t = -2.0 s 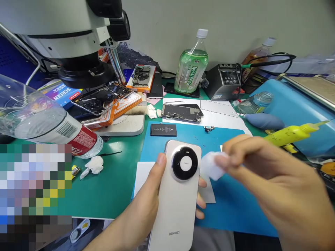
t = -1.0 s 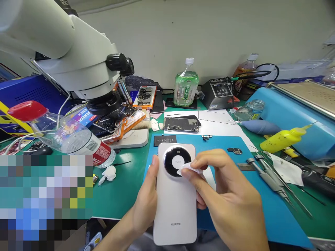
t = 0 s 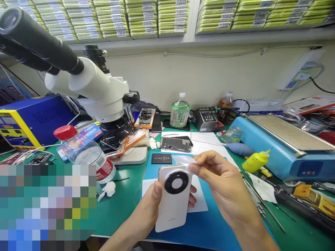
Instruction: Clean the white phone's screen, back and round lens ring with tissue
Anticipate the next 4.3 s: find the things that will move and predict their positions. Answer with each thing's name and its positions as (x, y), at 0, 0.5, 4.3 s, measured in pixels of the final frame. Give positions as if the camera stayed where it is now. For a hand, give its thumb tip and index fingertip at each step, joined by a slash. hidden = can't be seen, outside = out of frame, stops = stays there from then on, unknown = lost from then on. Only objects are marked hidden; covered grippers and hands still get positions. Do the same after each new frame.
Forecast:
white Huawei phone: (174, 197) (178, 209) (168, 203)
white cleaning tissue: (184, 162) (186, 175) (230, 214)
left hand: (158, 176)/(193, 187) (163, 176)/(202, 207) (188, 189)/(176, 166)
right hand: (190, 164)/(198, 165) (195, 176)/(200, 183) (230, 203)/(225, 198)

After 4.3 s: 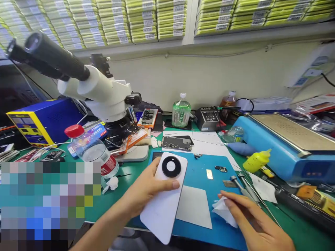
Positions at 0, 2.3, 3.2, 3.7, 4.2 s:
white Huawei phone: (164, 197) (176, 206) (172, 202) stops
white cleaning tissue: (225, 211) (202, 203) (185, 193) (192, 199) (259, 225)
left hand: (182, 184)/(174, 164) (169, 215)/(170, 186) (176, 216)/(172, 186) (177, 219)/(173, 187) (175, 221)/(173, 185)
right hand: (225, 200)/(222, 195) (214, 208)/(207, 204) (188, 221)/(181, 201) (193, 219)/(186, 198) (271, 218)/(274, 212)

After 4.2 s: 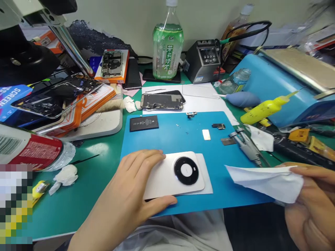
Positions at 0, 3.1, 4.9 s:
left hand: (171, 198)/(164, 159) (143, 164)/(143, 158) (143, 164)/(143, 158)

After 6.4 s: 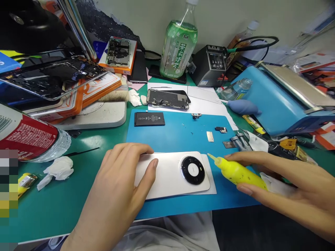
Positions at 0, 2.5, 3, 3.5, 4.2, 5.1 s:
white cleaning tissue: (277, 185) (182, 193) (195, 179) (205, 168) (186, 177) (192, 184)
yellow needle-tip squeeze bottle: (241, 175) (258, 115) stops
left hand: (154, 161)/(153, 156) (173, 199)/(189, 179) unknown

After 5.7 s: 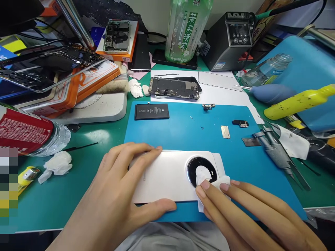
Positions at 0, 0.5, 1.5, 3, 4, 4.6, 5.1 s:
white cleaning tissue: (209, 187) (213, 183) hidden (196, 189) (197, 187) (193, 185) (206, 182)
right hand: (214, 204)/(193, 199) (228, 187)/(214, 184) unknown

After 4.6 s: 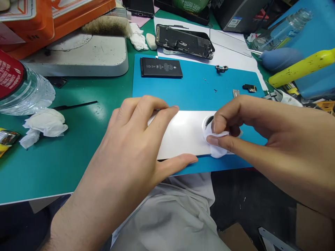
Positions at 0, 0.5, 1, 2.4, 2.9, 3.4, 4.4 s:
white cleaning tissue: (217, 142) (227, 139) (236, 137) (245, 116) (293, 169) (291, 133) (289, 122)
left hand: (193, 154)/(179, 113) (189, 151)/(178, 113) (184, 154)/(180, 111) (190, 152)/(183, 112) (201, 162)/(184, 95) (199, 159)/(207, 105) (206, 156)/(204, 114)

